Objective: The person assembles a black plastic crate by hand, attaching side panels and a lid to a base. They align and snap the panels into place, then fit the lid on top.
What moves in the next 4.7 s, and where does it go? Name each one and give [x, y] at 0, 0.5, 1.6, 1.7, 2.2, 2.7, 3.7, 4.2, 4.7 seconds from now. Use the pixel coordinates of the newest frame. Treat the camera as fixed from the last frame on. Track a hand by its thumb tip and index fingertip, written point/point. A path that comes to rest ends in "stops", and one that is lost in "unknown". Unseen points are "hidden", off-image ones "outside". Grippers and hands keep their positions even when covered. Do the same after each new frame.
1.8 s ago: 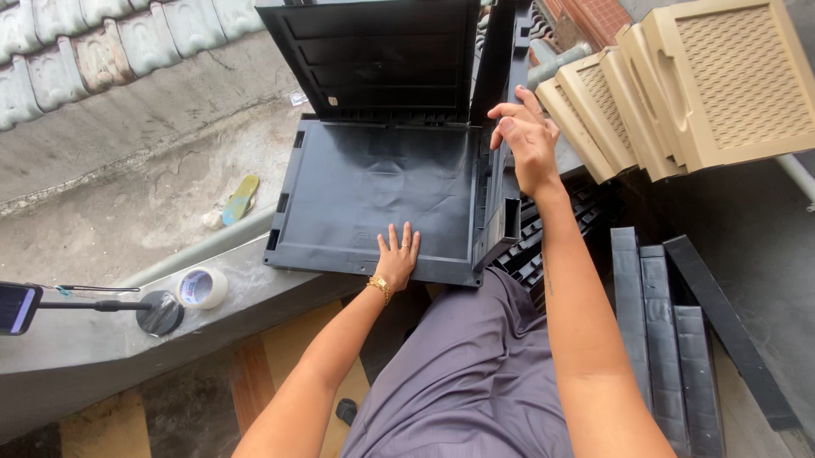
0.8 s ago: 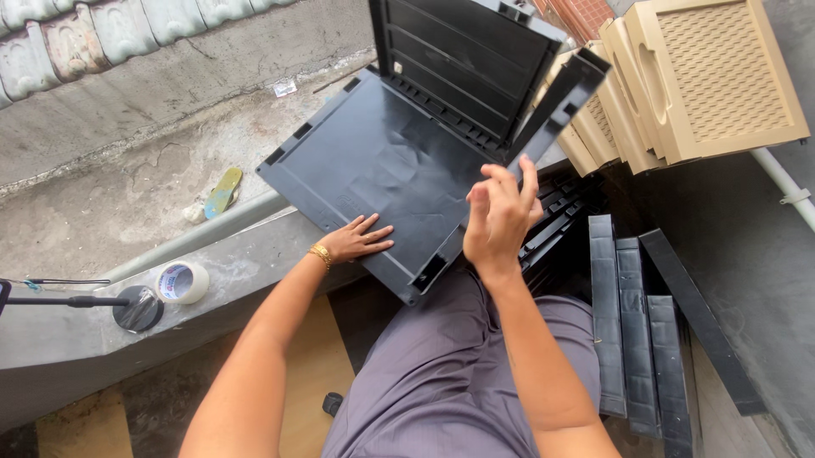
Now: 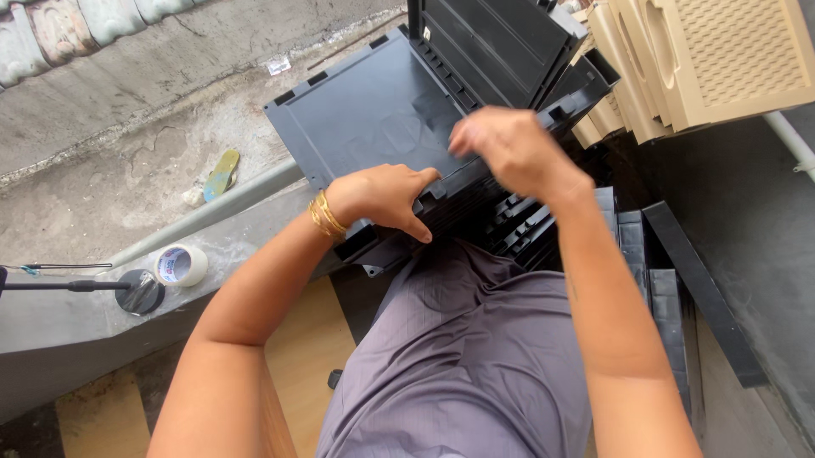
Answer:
left hand: [426, 234]/[429, 190] [418, 227]/[436, 206] [440, 226]/[430, 163] [477, 213]/[458, 163] [483, 198]/[461, 173] [482, 197]/[459, 176] [491, 204]/[464, 191] [487, 196]/[465, 178] [488, 197]/[467, 178]
right hand: [473, 126]/[462, 145] [485, 108]/[536, 137] [459, 111]/[500, 152] [463, 112]/[498, 150] [545, 86]/[554, 47] [591, 142]/[596, 134] [518, 214]/[520, 211] [520, 214]/[522, 206] [528, 192]/[506, 197]

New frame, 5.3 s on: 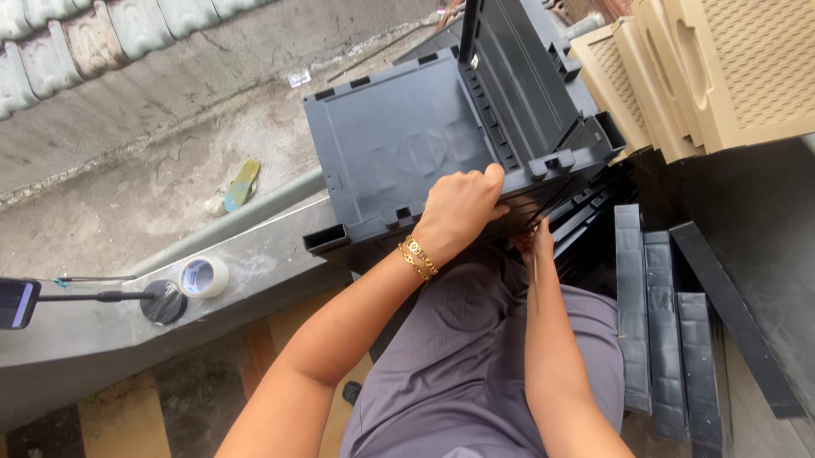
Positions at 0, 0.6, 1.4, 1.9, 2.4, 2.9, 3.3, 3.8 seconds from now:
partly assembled black plastic crate: [448, 137] [450, 137] [450, 145] [449, 145] [455, 156] [417, 145] [400, 143] [410, 145]
left hand: [503, 209]/[483, 188] [503, 214]/[484, 194] [510, 218]/[496, 201] [509, 217]/[495, 200] [474, 216]/[456, 186] [357, 194]/[358, 161] [323, 170]/[350, 153] [420, 217]/[414, 189]
right hand: [548, 206]/[524, 213] [549, 210]/[528, 215] [623, 149]/[592, 130] [616, 138]/[594, 129] [593, 162]/[582, 153] [479, 219]/[467, 186] [490, 156]/[491, 139] [468, 124]/[487, 136]

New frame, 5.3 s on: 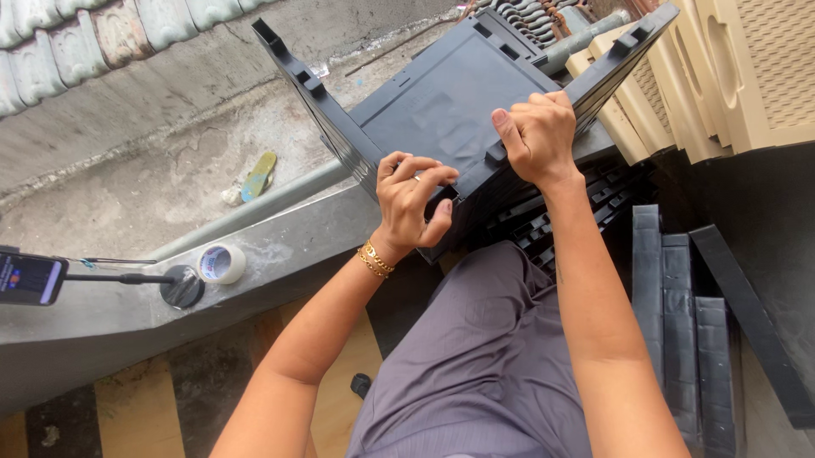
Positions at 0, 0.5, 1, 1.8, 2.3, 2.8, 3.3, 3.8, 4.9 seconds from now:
partly assembled black plastic crate: [442, 134] [441, 130] [440, 142] [446, 156] [450, 159] [450, 156] [444, 159] stops
left hand: [445, 200]/[451, 175] [454, 191]/[452, 165] [412, 221]/[404, 204] [372, 223]/[367, 211] [386, 223]/[378, 216] [393, 209]/[402, 196] [400, 204]/[410, 196] [405, 198]/[412, 197] [392, 191]/[402, 188]
right hand: [496, 113]/[514, 142] [502, 115]/[492, 114] [448, 161]/[481, 164] [426, 185]/[470, 192] [428, 189]/[471, 193] [426, 185]/[468, 192] [433, 165]/[459, 189] [437, 157]/[456, 184] [446, 155]/[461, 181]

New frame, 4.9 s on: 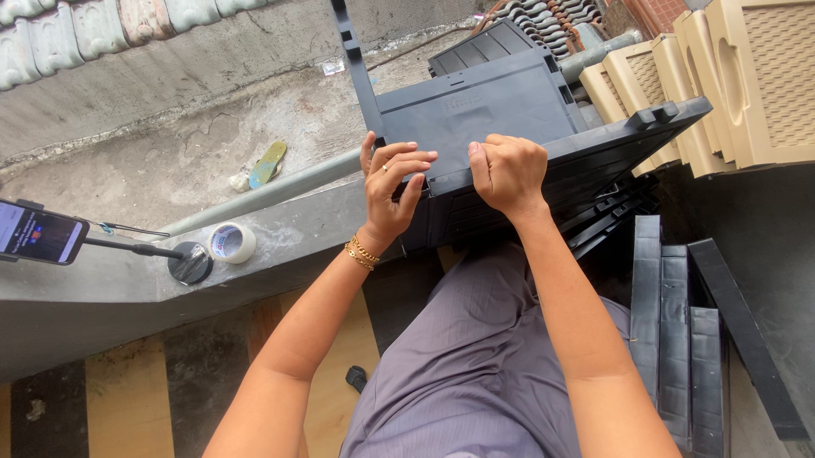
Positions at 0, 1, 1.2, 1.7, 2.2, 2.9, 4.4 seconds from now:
left hand: [423, 171]/[431, 170] [402, 179]/[402, 158] [403, 177]/[386, 143] [403, 176]/[420, 174] [456, 193]/[416, 171] [452, 189]/[416, 173] [449, 189]/[413, 174]
right hand: [476, 141]/[487, 169] [487, 145]/[491, 163] [486, 145]/[493, 163] [482, 146]/[490, 161] [489, 148]/[490, 154] [512, 151]/[511, 137] [669, 111]/[705, 93]

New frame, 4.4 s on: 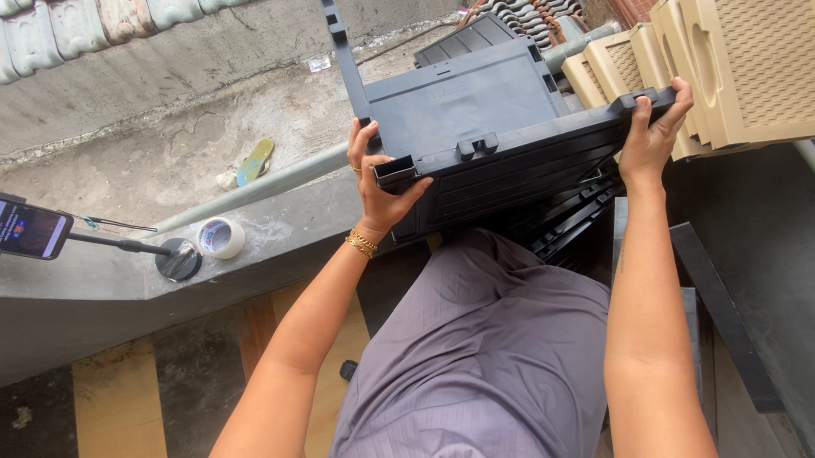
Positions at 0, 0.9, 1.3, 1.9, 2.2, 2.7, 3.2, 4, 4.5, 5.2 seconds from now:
partly assembled black plastic crate: [458, 140] [389, 147] [391, 143] [406, 135] stops
dark gray plastic shelf panel: [620, 242] [620, 242] [620, 242] [620, 242] [709, 243] [715, 224] [708, 210] [676, 248] stops
black ribbed plastic side panel: hidden hidden hidden [587, 220] [587, 220] [587, 220] [587, 220] [586, 225] [588, 218] [598, 198]
left hand: [431, 179]/[395, 164] [332, 196]/[279, 172] [431, 170]/[407, 153] [508, 127]/[462, 132] [507, 127]/[462, 131] [504, 126]/[459, 130] [504, 127]/[460, 128] [502, 124]/[459, 133] [502, 126]/[459, 135] [508, 130]/[471, 113]
right hand: [643, 100]/[677, 81] [539, 114]/[578, 92] [535, 116]/[574, 93] [601, 271]/[630, 248] [632, 272]/[656, 258] [647, 257]/[675, 240] [646, 216]/[683, 201] [541, 236]/[554, 247] [537, 252]/[541, 252] [550, 214]/[557, 225]

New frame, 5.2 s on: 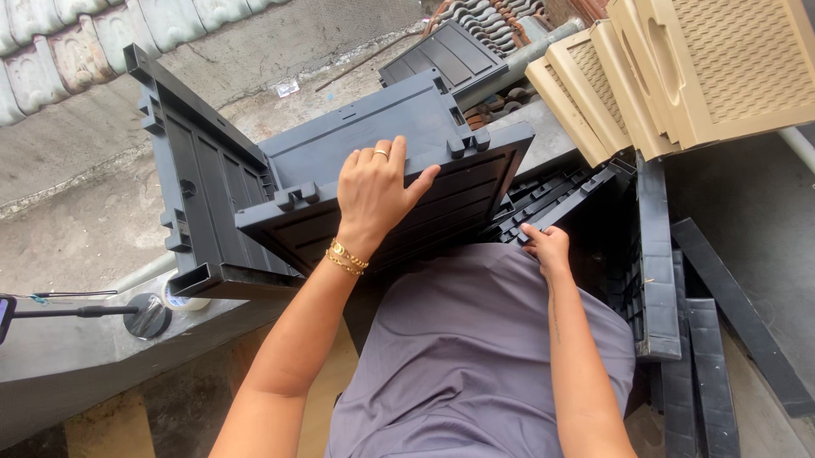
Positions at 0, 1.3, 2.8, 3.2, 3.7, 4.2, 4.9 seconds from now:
dark gray plastic shelf panel: [656, 254] [656, 254] [652, 227] [648, 242] [660, 323] stops
black ribbed plastic side panel: [569, 207] [563, 225] [542, 212] [592, 181] [639, 187] [619, 164] [652, 120]
left hand: [437, 164]/[395, 150] [497, 305]/[494, 282] [463, 274]/[460, 245] [477, 266]/[466, 243] [443, 246]/[404, 212] [357, 146]/[332, 118] [426, 104]/[384, 79]
right hand: [525, 226]/[534, 236] [535, 235]/[539, 243] [633, 247]/[674, 219] [625, 236]/[670, 216] [749, 207]/[743, 182] outside [731, 237]/[803, 179]

